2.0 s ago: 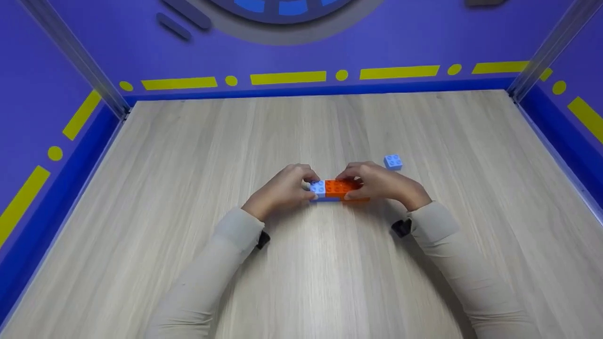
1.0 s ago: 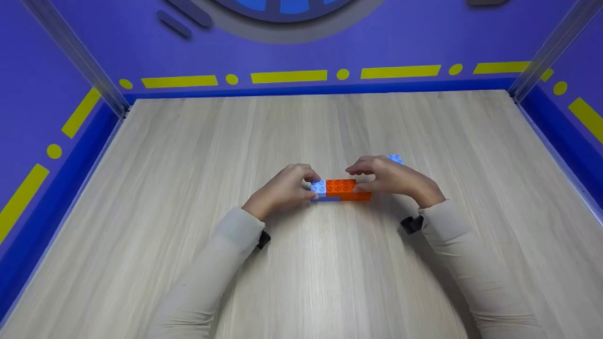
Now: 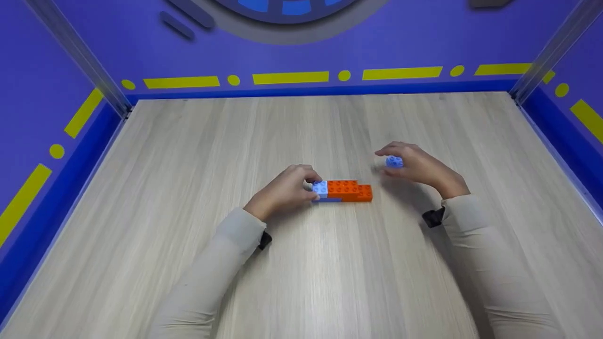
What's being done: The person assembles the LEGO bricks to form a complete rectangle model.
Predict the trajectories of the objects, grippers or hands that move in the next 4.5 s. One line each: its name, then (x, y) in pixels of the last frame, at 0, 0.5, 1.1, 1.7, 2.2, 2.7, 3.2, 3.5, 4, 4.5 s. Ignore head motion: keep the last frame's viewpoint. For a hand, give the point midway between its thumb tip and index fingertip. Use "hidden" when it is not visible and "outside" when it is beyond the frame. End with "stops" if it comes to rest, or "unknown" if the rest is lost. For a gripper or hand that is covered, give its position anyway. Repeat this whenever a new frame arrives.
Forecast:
small light blue square brick: (394, 162) (394, 162) (395, 163) (395, 163) (395, 163) (395, 164) (391, 165) (389, 165) (388, 166) (383, 169)
right hand: (383, 168) (393, 166) (396, 167) unknown

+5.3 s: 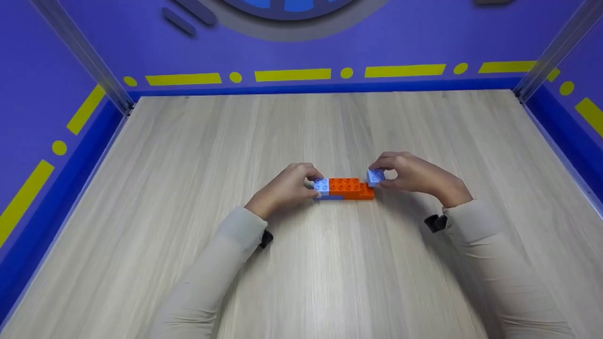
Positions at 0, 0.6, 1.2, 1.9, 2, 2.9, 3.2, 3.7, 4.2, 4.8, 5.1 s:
small light blue square brick: (375, 177) (371, 182) (369, 185) (367, 186) (367, 186) (366, 187) (366, 187) (366, 187) (367, 186) (367, 179) (366, 171)
orange and blue brick assembly: (343, 189) (343, 189) (343, 189) (343, 189) (343, 189) (343, 189) (343, 189) (343, 189) (343, 189) (343, 183) (343, 175)
left hand: (325, 192) (326, 192) (325, 193) (326, 192) (326, 192) (325, 193) (325, 193) (325, 193) (325, 192) (324, 181) (322, 171)
right hand: (378, 183) (373, 188) (371, 189) (369, 191) (369, 191) (369, 191) (369, 192) (367, 192) (369, 192) (370, 183) (371, 175)

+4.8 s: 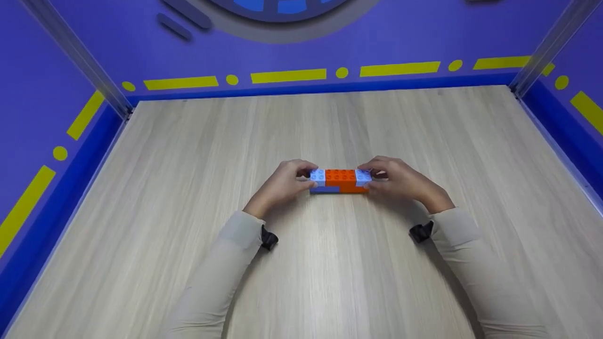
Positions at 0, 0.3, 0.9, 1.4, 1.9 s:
small light blue square brick: (363, 177) (362, 169) (360, 153) (360, 147) (360, 148)
orange and blue brick assembly: (339, 182) (339, 174) (338, 158) (339, 154) (340, 153)
left hand: (321, 180) (319, 170) (316, 157) stops
right hand: (366, 182) (367, 173) (365, 154) (366, 149) (366, 149)

